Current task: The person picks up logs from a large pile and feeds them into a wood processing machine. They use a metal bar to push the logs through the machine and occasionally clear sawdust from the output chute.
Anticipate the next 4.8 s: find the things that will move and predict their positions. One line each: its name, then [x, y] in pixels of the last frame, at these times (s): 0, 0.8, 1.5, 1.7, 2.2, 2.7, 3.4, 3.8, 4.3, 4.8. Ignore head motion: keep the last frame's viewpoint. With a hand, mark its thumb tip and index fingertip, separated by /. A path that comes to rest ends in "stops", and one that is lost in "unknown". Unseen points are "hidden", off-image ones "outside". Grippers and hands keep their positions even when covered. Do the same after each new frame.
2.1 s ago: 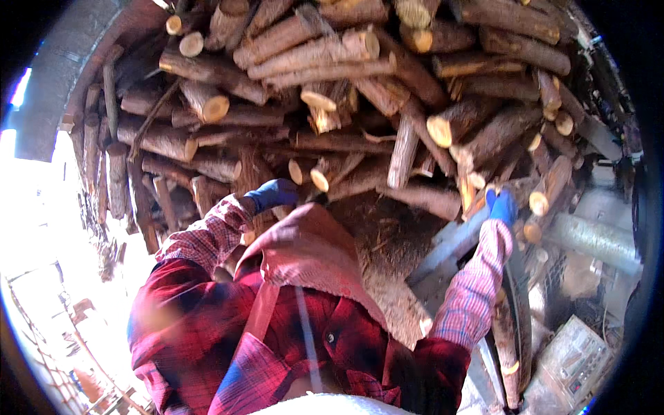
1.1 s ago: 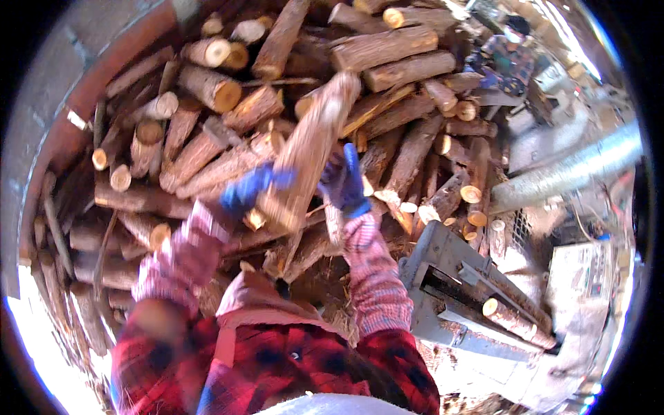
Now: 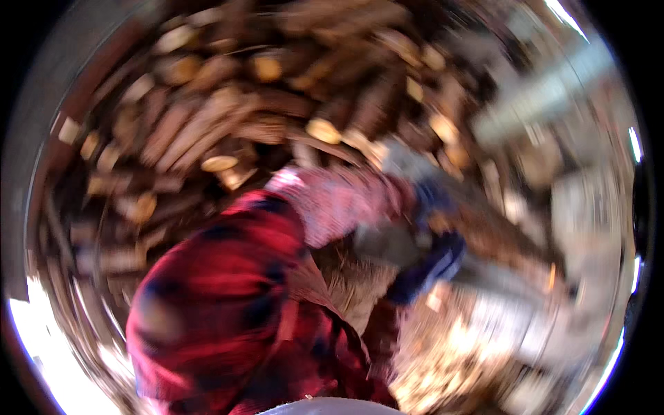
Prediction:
reddish bark log: [488, 233] [298, 125] [298, 125] [298, 125] [298, 125] [298, 125] [298, 125] hidden hidden hidden
thick log with orange cut end: [178, 68] [178, 68] [167, 74] [161, 73] [174, 94] [304, 110] [501, 229] [493, 233] stops
left hand: [431, 233]/[447, 216] [171, 94]/[178, 97] [159, 72]/[172, 70] [159, 71]/[174, 67] [175, 93]/[195, 95] [288, 115]/[304, 115] [422, 213]/[447, 185] [367, 199]/[377, 167] [238, 42]/[223, 33] [247, 33]/[253, 21]
right hand: [444, 244]/[453, 233] [220, 137]/[221, 122] [231, 110]/[235, 103] [198, 67]/[182, 81] [190, 100]/[194, 98] [321, 94]/[319, 88] [489, 252]/[493, 254] [412, 166]/[422, 153] [306, 157]/[322, 142] [320, 148]/[331, 137]

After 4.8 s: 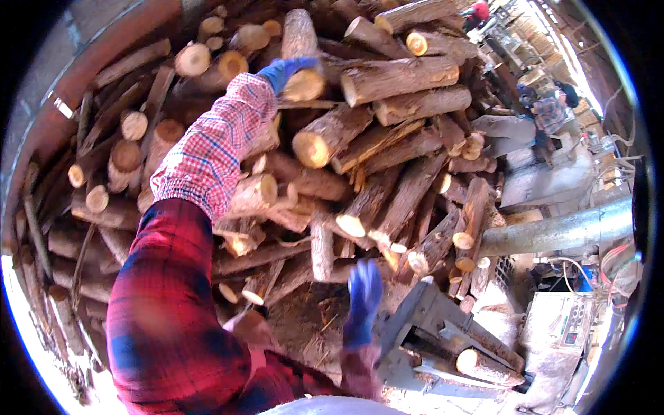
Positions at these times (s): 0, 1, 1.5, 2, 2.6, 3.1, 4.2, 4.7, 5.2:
straight brown bark log: [301, 54] [500, 375] [469, 402] [469, 402] [469, 402] [469, 402] hidden hidden hidden
curved log with yellow knot: [259, 140] [259, 140] [259, 140] [204, 170] [236, 166] [423, 289] hidden [486, 359] [486, 359]
rough log with torn bark: [247, 195] [247, 195] [247, 195] [247, 195] [247, 195] [247, 195] [218, 206] [223, 214] [415, 333]
left hand: [303, 84]/[316, 69] [424, 369]/[468, 339] [420, 349]/[440, 330] [160, 204]/[162, 204] [143, 218]/[141, 199] [345, 330]/[364, 288] [174, 210]/[168, 203] [135, 236]/[152, 232] [299, 352]/[319, 314]
right hand: [357, 278]/[369, 264] [491, 373]/[497, 359] [461, 354]/[470, 344] [281, 135]/[313, 121] [365, 106]/[334, 90] [486, 338]/[495, 318] [267, 191]/[290, 169] [315, 174]/[322, 153] [475, 344]/[473, 305]

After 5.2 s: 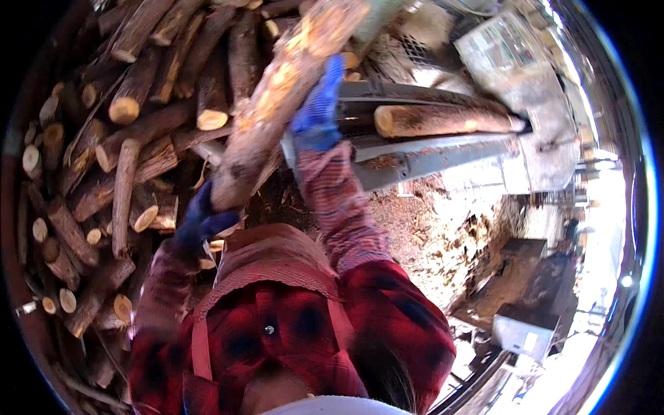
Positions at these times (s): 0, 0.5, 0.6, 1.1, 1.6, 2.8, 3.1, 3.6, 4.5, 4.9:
rough log with torn bark: [285, 99] [432, 146] [420, 141] [392, 87] [432, 113] [432, 113] [432, 113] [432, 113] hidden hidden
slender brown log: [124, 197] [124, 197] [124, 197] [124, 197] [124, 197] [184, 115] [333, 89] [409, 142] [417, 116] [374, 107]
left hand: [236, 214]/[227, 176] [434, 172]/[425, 159] [415, 164]/[410, 164] [337, 137]/[337, 97] [340, 141]/[345, 114] [166, 225]/[158, 207] [289, 177]/[280, 143] [394, 169]/[383, 163] [344, 139]/[348, 112] [127, 143]/[111, 150]
right hand: [346, 59]/[311, 41] [445, 139]/[436, 130] [429, 135]/[422, 127] [429, 95]/[421, 83] [354, 93]/[366, 74] [194, 108]/[182, 119] [351, 79]/[333, 71] [410, 135]/[398, 131] [371, 111]/[360, 107] [207, 132]/[202, 132]

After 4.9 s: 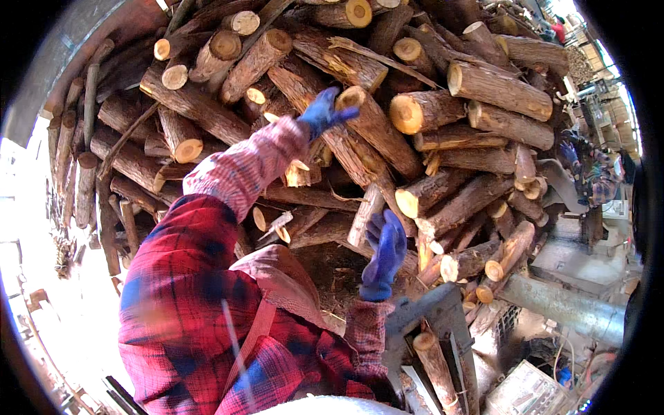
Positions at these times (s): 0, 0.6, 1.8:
thick dark brown log: [379, 130] [391, 165] [456, 344]
left hand: [357, 117]/[344, 96] [395, 171]/[388, 140] [410, 338]/[473, 342]
right hand: [393, 226]/[390, 213] [414, 169]/[396, 152] [440, 378]/[452, 362]

